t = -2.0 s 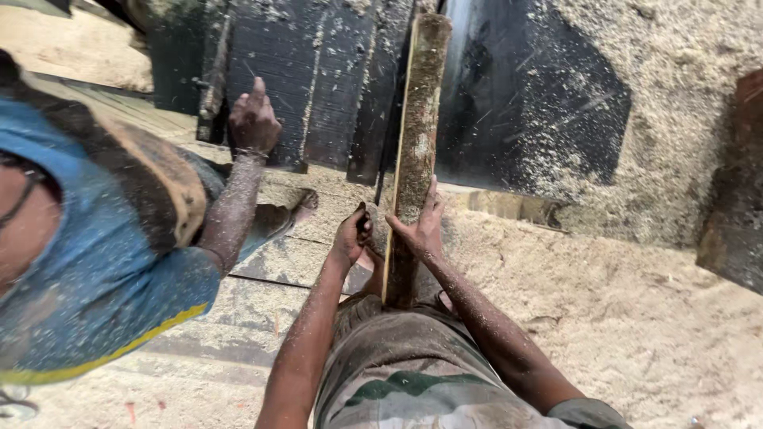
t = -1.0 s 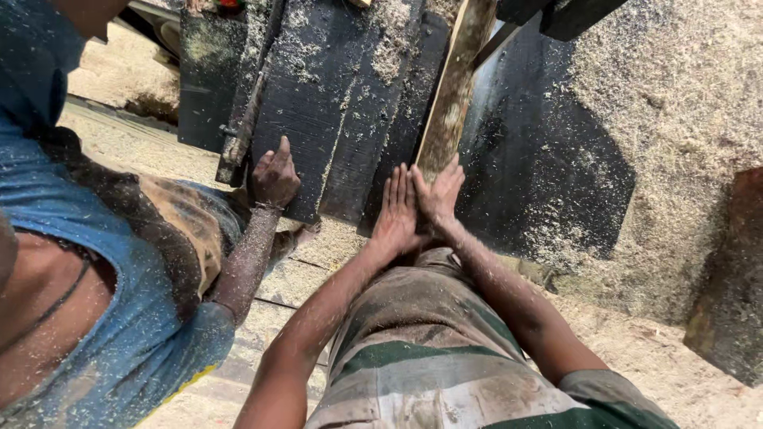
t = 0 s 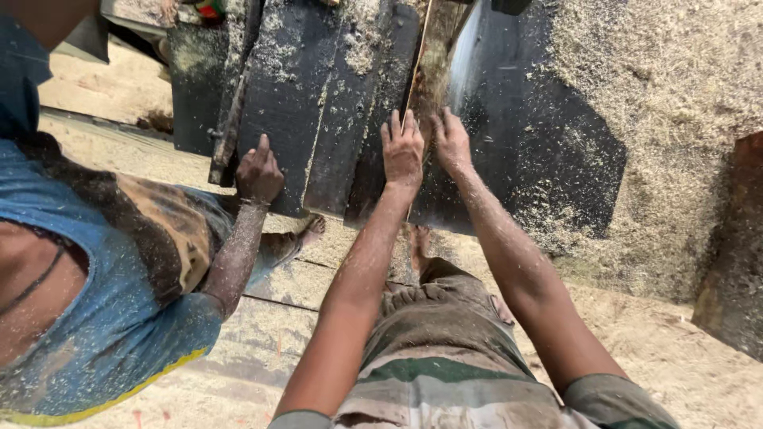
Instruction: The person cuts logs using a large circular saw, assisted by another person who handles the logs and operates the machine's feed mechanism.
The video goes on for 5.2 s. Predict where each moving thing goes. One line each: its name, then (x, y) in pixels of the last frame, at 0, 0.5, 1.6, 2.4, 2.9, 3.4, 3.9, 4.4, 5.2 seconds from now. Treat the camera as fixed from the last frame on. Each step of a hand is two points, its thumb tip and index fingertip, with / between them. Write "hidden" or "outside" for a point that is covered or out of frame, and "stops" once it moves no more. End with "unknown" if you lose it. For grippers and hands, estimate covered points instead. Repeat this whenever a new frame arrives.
thick knotty reddish log: (734, 244) (734, 244) (734, 244) outside outside (739, 288) (646, 243) (545, 229) (520, 208)
thin dark spacer strip: hidden (399, 154) (371, 248) hidden hidden hidden hidden hidden hidden
left hand: (410, 139)/(411, 116) (383, 241)/(380, 251) (371, 305)/(373, 302) (349, 302)/(346, 317) (378, 308)/(359, 310) (469, 292)/(458, 287) (541, 263)/(559, 279) (445, 256)/(466, 262) (464, 272)/(422, 265)
right hand: (435, 119)/(444, 105) (488, 225)/(504, 198) (525, 329)/(517, 331) outside (750, 277)/(747, 307) (623, 308)/(635, 284) (624, 289)/(624, 290) (505, 289)/(517, 274) (506, 265)/(487, 257)

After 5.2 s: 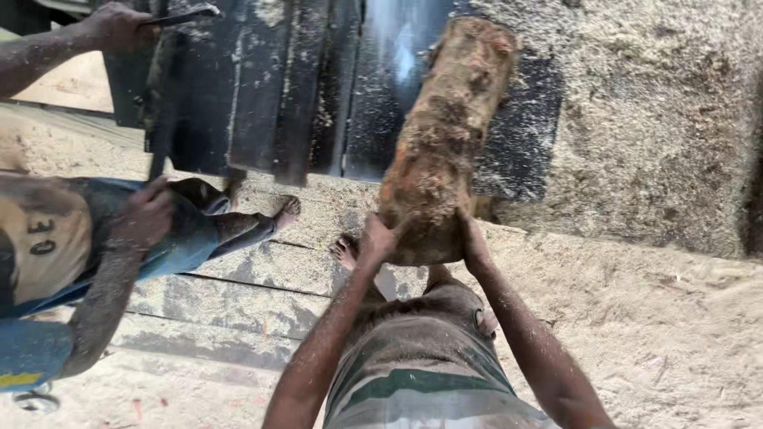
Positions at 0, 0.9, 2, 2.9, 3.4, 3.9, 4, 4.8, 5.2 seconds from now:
thick knotty reddish log: (447, 141) (388, 166) (408, 77) (404, 27) (401, 3) outside outside (526, 4) (539, 89)
knotty bark slab with orange mark: hidden hidden hidden hidden hidden hidden hidden (492, 11) (509, 78)
left hand: (414, 219)/(381, 222) (370, 257)/(358, 248) (384, 155)/(351, 153) (392, 90)/(356, 100) (388, 51)/(355, 68) (366, 193)/(362, 200) (362, 237)/(359, 241) (337, 288)/(328, 285) (399, 237)/(393, 228)
right hand: (460, 211)/(448, 210) (427, 222)/(431, 216) (436, 106)/(444, 134) (426, 52)/(468, 52) (426, 4)/(464, 8) outside outside (526, 87)/(556, 61) (472, 154)/(511, 115)

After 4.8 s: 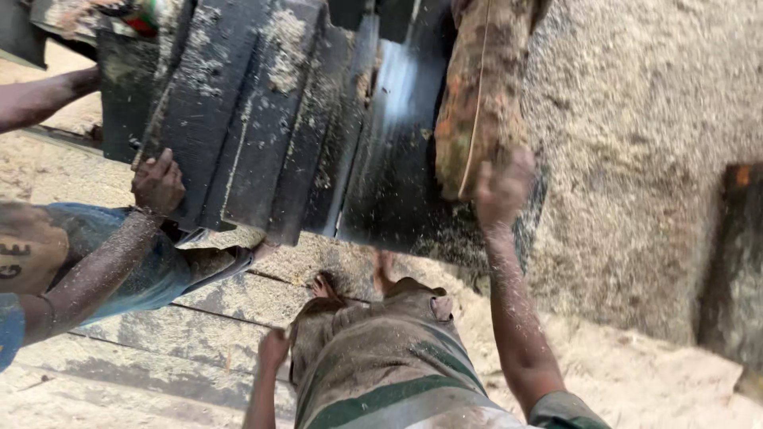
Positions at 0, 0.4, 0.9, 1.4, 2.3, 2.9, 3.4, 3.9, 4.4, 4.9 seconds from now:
thick knotty reddish log: (489, 89) (496, 162) (516, 154) stops
knotty bark slab with orange mark: (457, 101) (469, 158) (430, 164) (356, 225) (368, 126) (394, 67) (406, 80) (418, 94) (362, 201) (354, 145)
left hand: (297, 327)/(287, 323) (362, 281)/(357, 271) (326, 312)/(319, 306) (346, 320)/(326, 298) (332, 239)/(339, 249) (279, 370)/(288, 387) (299, 334)/(297, 337) (298, 328)/(291, 328) (331, 310)/(331, 299) (332, 253)/(341, 246)
right hand: (485, 161)/(510, 144) (435, 211)/(470, 185) (401, 220)/(442, 191) (349, 299)/(381, 274) (376, 169)/(400, 157) (419, 61)/(439, 50) (387, 208)/(394, 185) (417, 161)/(451, 144) (333, 257)/(383, 241) (342, 168)/(372, 154)

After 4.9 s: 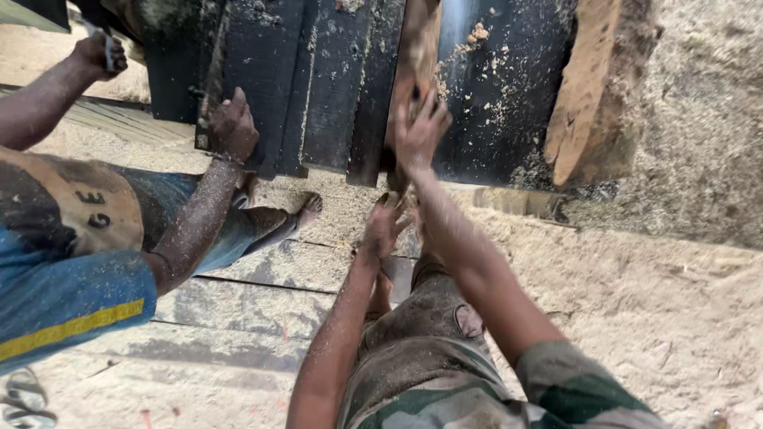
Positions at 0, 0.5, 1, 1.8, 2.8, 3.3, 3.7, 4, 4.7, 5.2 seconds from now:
thick knotty reddish log: (598, 83) (598, 83) (598, 83) (568, 99) (451, 152) (474, 80) (479, 23) (478, 10) outside outside
knotty bark slab with orange mark: (414, 83) (422, 28) hidden hidden hidden hidden hidden hidden hidden hidden
left hand: (398, 203)/(403, 196) (339, 323)/(321, 321) (396, 249)/(384, 242) (516, 173)/(501, 169) (423, 274)/(394, 210) (438, 217)/(412, 157) (441, 128)/(421, 76) (444, 114)/(424, 69) (420, 85)/(404, 57) (355, 196)/(359, 203)
right hand: (402, 109)/(434, 92) (404, 93)/(438, 85) (534, 157)/(538, 143) (547, 149)/(573, 155) (433, 226)/(473, 206) (451, 162)/(495, 154) (464, 65)/(495, 70) (477, 59)/(503, 67) (473, 23)/(492, 34) outside

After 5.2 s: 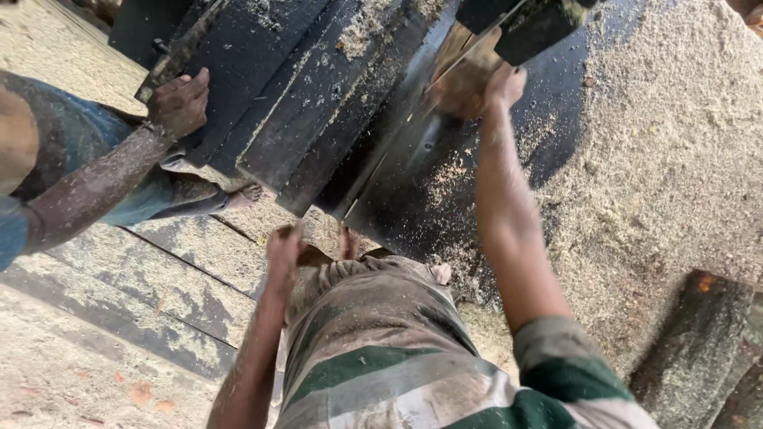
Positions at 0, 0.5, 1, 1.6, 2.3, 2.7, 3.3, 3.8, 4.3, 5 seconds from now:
thick knotty reddish log: (469, 74) (514, 70) (514, 70) (480, 228) (362, 231) (436, 202) (448, 147) (458, 135) (473, 72) (465, 60)
long black spacer bar: (352, 113) (347, 161) (402, 124) stops
left hand: (302, 221)/(303, 228) (294, 234)/(262, 221) (300, 222)/(278, 214) (352, 278)/(347, 275) (242, 88)/(243, 78) (347, 274)/(350, 224) (402, 200)/(396, 156) (392, 166)/(396, 152) (413, 106)/(417, 93) (450, 7)/(447, 14)
right hand: (522, 49)/(515, 64) (337, 184)/(348, 174) (322, 184)/(354, 143) (442, 227)/(509, 221) (314, 227)/(388, 237) (358, 199)/(431, 206) (405, 131)/(466, 146) (417, 198)/(416, 198) (448, 149)/(449, 146) (495, 298)/(472, 285)

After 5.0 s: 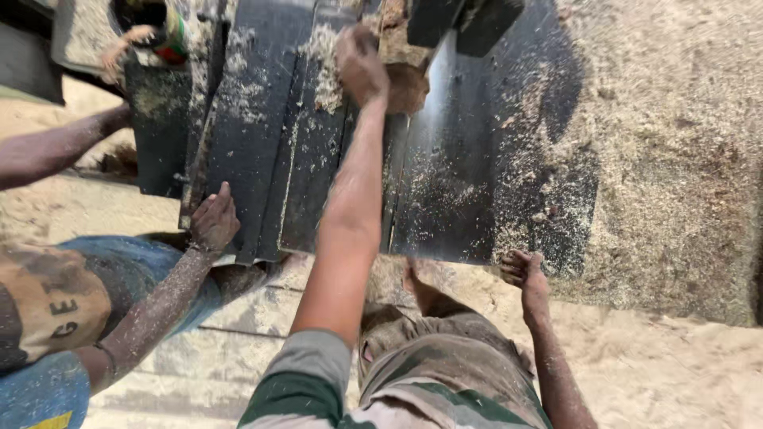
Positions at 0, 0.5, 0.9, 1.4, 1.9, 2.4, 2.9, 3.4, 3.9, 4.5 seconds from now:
thin rough dark bark slab: hidden (615, 50) (615, 50) (615, 50) (604, 126) (597, 167) (514, 198) (368, 253) (382, 185) (380, 111)
left hand: (364, 24)/(366, 30) (382, 313)/(362, 296) (314, 338)/(304, 347) (312, 267)/(322, 256) (310, 360)/(318, 375) (318, 314)/(312, 314) (338, 303)/(333, 298) (373, 310)/(366, 313) (388, 246)/(378, 255) (327, 287)/(335, 296)
right hand: (540, 258)/(515, 253) (432, 241)/(445, 207) (629, 253)/(678, 267) (411, 236)/(418, 210) (456, 237)/(458, 223) (509, 187)/(581, 176) (436, 239)/(488, 232) (377, 338)/(402, 290) (394, 279)/(420, 231) (396, 183)/(425, 129)

